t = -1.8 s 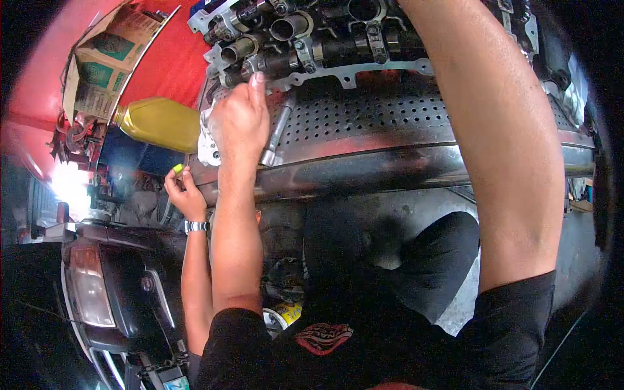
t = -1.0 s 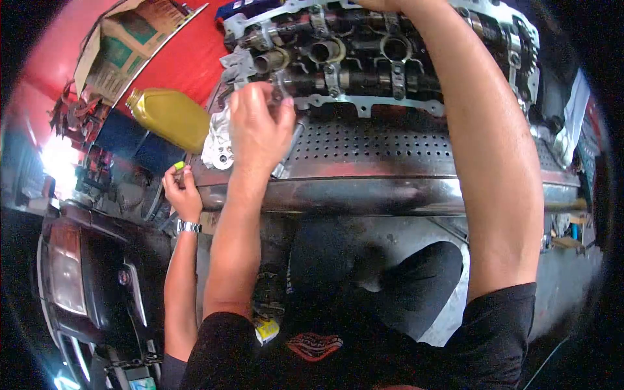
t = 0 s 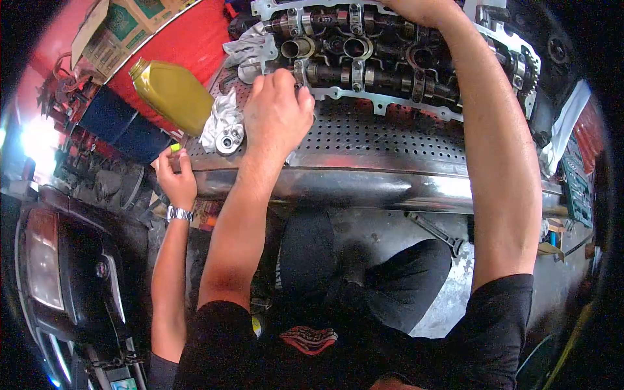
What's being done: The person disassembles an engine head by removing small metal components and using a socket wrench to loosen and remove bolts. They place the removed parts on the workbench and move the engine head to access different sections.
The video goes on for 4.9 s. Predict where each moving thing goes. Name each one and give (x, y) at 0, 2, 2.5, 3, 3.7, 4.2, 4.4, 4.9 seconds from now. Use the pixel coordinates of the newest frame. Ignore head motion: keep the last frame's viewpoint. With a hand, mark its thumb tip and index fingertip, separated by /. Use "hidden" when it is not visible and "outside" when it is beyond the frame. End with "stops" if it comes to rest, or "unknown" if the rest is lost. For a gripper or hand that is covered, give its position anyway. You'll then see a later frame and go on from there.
long dark metal bolt: hidden hidden hidden hidden hidden (324, 141) (311, 137) (227, 122)

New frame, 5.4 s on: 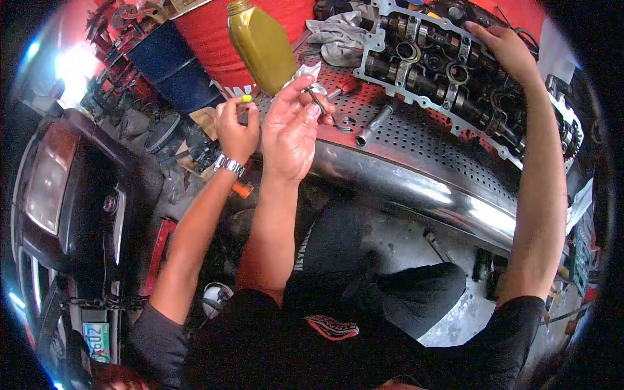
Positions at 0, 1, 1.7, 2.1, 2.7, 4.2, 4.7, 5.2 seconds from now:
engine cylinder head: (468, 83) (475, 86) (467, 80) (476, 86) (482, 90) (501, 111) (492, 104) (483, 90)
long dark metal bolt: (317, 100) (322, 95) (275, 96) (265, 97) (266, 91) (495, 22) (504, 19) (498, 33)
left hand: (312, 108)/(308, 76) (316, 99)/(310, 83) (268, 102)/(255, 88) (258, 106)/(248, 95) (261, 102)/(265, 96) (498, 23)/(491, 20) (493, 41)/(471, 34) (493, 44)/(471, 36)
right hand: (470, 27)/(484, 40) (473, 26)/(493, 47) (469, 25)/(485, 41) (474, 29)/(491, 45) (478, 26)/(491, 38) (500, 35)/(495, 26) (505, 26)/(510, 18) (506, 26)/(507, 19)

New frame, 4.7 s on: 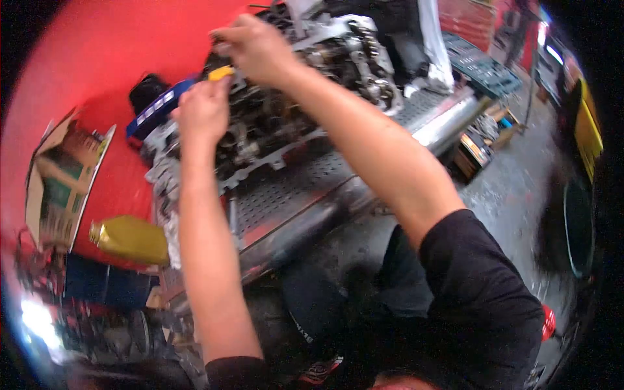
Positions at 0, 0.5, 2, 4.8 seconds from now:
engine cylinder head: (278, 112) (260, 115) (292, 99) (262, 117)
long dark metal bolt: (215, 47) (223, 62) (485, 195) hidden
left hand: (225, 76)/(217, 85) (227, 77)/(217, 87) (223, 76)/(212, 89) (188, 183)/(182, 185)
right hand: (219, 51)/(217, 38) (221, 49)/(217, 41) (484, 193)/(486, 188) (248, 52)/(247, 43)

